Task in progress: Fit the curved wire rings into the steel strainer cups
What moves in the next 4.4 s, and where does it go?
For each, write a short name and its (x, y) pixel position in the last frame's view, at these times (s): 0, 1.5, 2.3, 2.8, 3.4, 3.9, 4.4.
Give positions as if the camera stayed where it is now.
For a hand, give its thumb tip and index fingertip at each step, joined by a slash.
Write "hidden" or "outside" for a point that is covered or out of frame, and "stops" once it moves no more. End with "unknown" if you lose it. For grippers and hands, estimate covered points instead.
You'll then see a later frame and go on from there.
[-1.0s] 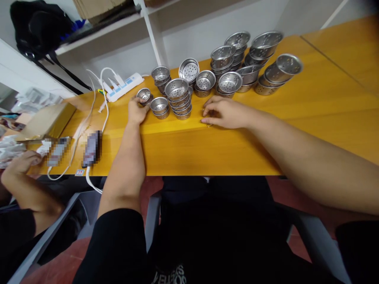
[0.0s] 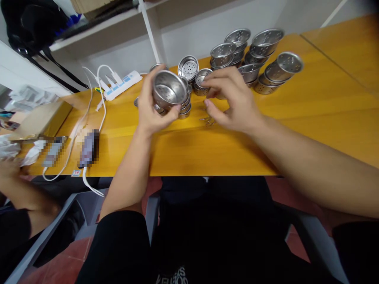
steel strainer cup: (169, 91) (178, 113) (151, 98) (155, 99) stops
steel strainer cup: (137, 103) (137, 103) (137, 103) (137, 103) (123, 74) (191, 105) (190, 106)
curved wire ring: (205, 96) (192, 107) hidden hidden hidden hidden hidden
curved wire ring: hidden hidden hidden hidden (207, 91) (202, 108) (199, 107)
left hand: (185, 100)/(160, 71) (182, 122)/(179, 108) (163, 105)/(147, 89) (138, 89)/(133, 85) (133, 91)/(103, 69) (195, 128)/(191, 89) (198, 125)/(195, 92)
right hand: (199, 108)/(193, 87) (190, 129)/(195, 124) (195, 116)/(201, 113) (198, 119)/(205, 116) (201, 99)/(199, 92) (197, 124)/(191, 117) (190, 129)/(192, 120)

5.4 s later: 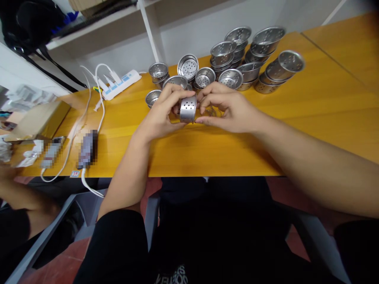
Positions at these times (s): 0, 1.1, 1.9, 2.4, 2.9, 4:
steel strainer cup: (188, 109) (187, 100) (150, 93) (153, 95) stops
tall stack of steel strainer cups: (176, 83) (176, 83) (176, 83) (176, 83) (176, 83) (185, 109)
curved wire ring: (198, 109) (204, 95) hidden hidden hidden hidden
left hand: (196, 128)/(194, 96) (192, 116)/(189, 85) (158, 101)/(145, 82) (160, 104)/(150, 87) (158, 101)/(145, 80) (192, 123)/(183, 81)
right hand: (193, 123)/(195, 117) (193, 125)/(196, 114) (200, 119)/(208, 114) (201, 120)/(208, 116) (199, 118)/(202, 111) (191, 130)/(183, 100)

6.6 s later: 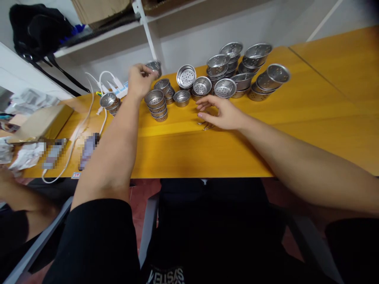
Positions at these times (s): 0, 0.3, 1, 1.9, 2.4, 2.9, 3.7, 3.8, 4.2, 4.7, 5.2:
short stack of steel strainer cups: (158, 110) (158, 110) (158, 110) (158, 110) (158, 110) (158, 110) (140, 108) (140, 108) (137, 105) stops
steel strainer cup: (153, 70) (179, 73) (190, 110) (191, 114) (174, 93) (149, 92) (131, 93) stops
curved wire ring: hidden (202, 101) (200, 110) (200, 116) hidden hidden hidden hidden hidden hidden hidden
left hand: (169, 78)/(160, 75) (195, 96)/(185, 68) (197, 122)/(192, 99) (196, 127)/(193, 105) (186, 105)/(167, 76) (157, 95)/(142, 79) (140, 90)/(123, 85) (138, 87)/(126, 86) (170, 95)/(158, 78) (170, 104)/(164, 91) (171, 104)/(161, 91)
right hand: (195, 118)/(194, 107) (197, 108)/(196, 97) (195, 122)/(196, 115) (197, 130)/(200, 124) (199, 108)/(204, 104) (195, 115)/(198, 110) (194, 117)/(199, 112) (194, 117)/(198, 112) (195, 126)/(200, 121) (196, 128)/(198, 123) (196, 128)/(198, 124)

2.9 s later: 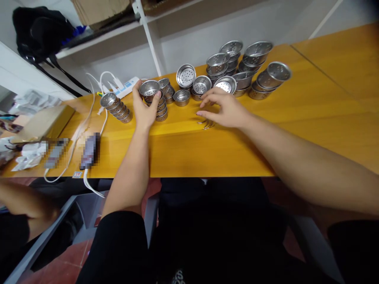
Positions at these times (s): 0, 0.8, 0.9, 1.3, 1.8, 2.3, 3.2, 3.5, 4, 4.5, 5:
short stack of steel strainer cups: (161, 111) (140, 108) (141, 108) (138, 105) stops
steel strainer cup: (150, 92) (132, 93) stops
steel strainer cup: (164, 84) (164, 84) (164, 84) (164, 84) (162, 85) (166, 90) (187, 101) (190, 107) (191, 112) stops
curved wire ring: hidden hidden hidden hidden hidden hidden (203, 99) (197, 109) (196, 114) stops
left hand: (157, 94)/(142, 80) (141, 90)/(124, 85) (139, 87)/(127, 86) (170, 95)/(158, 78) (171, 104)/(164, 91) (171, 104)/(161, 91) (196, 115)/(185, 91) (200, 121)/(192, 97) (199, 123)/(191, 101) (198, 124)/(196, 101) (194, 125)/(196, 99)
right hand: (195, 115)/(198, 109) (195, 116)/(199, 111) (194, 117)/(199, 112) (195, 125)/(200, 120) (196, 127)/(199, 123) (196, 127)/(199, 124) (197, 107)/(194, 102) (193, 119)/(191, 118) (190, 121)/(199, 115) (192, 121)/(199, 116) (190, 122)/(198, 118)

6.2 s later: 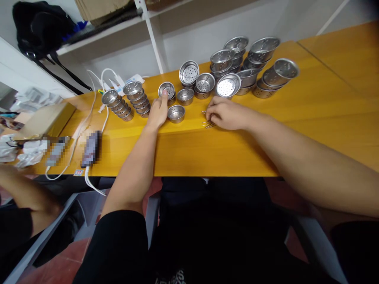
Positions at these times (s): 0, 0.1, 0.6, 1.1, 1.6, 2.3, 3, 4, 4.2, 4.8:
steel strainer cup: (166, 92) (167, 92) (166, 96) (192, 92) (195, 104) (193, 106) (168, 97) (179, 109) stops
steel strainer cup: hidden hidden hidden hidden (167, 101) (167, 101) (167, 101) (167, 101) (167, 101) (166, 93)
left hand: (168, 92)/(168, 104) (170, 94)/(167, 104) (166, 102)/(163, 96) (190, 104)/(183, 100) (197, 120)/(193, 91) (201, 122)/(195, 94) (176, 101)/(165, 86) (181, 111)/(174, 97) (158, 90)/(166, 96) (171, 101)/(161, 91)
right hand: (207, 120)/(207, 122) (208, 120)/(210, 122) (207, 122)/(203, 123) (198, 111)/(194, 93) (194, 124)/(187, 109) (192, 118)/(198, 112) (197, 123)/(202, 118) (201, 124)/(206, 121) (201, 122)/(207, 121) (198, 119)/(199, 118)

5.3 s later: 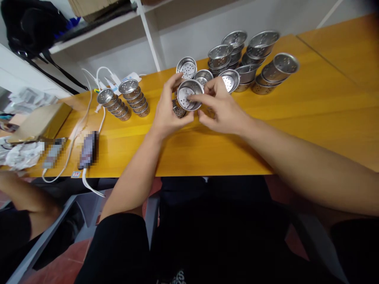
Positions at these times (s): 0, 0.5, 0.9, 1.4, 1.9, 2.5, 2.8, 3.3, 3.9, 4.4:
steel strainer cup: (178, 110) (178, 110) (178, 110) (178, 110) (178, 110) (172, 111) (171, 110) (168, 107) stops
steel strainer cup: (190, 95) (191, 101) (190, 103) (189, 101) (175, 101) (168, 99) stops
steel strainer cup: (184, 93) (184, 93) (184, 93) (184, 93) (184, 93) (184, 93) (185, 94) (186, 94) (197, 108) (199, 105)
curved wire ring: (199, 106) (200, 104) (201, 107) (198, 115) hidden hidden hidden hidden hidden hidden
left hand: (198, 112)/(183, 72) (197, 116)/(193, 87) (197, 116)/(195, 88) (197, 117)/(190, 84) (184, 110)/(174, 86) (176, 106)/(163, 85) (196, 108)/(199, 92) (194, 115)/(195, 98) (195, 118)/(198, 115) (191, 117)/(198, 117)
right hand: (190, 116)/(184, 100) (191, 115)/(191, 103) (191, 118)/(192, 105) (189, 125)/(192, 115) (197, 114)/(203, 110) (198, 117)/(200, 112) (196, 118)/(194, 112) (199, 114)/(198, 113) (199, 111)/(196, 97) (197, 120)/(193, 93)

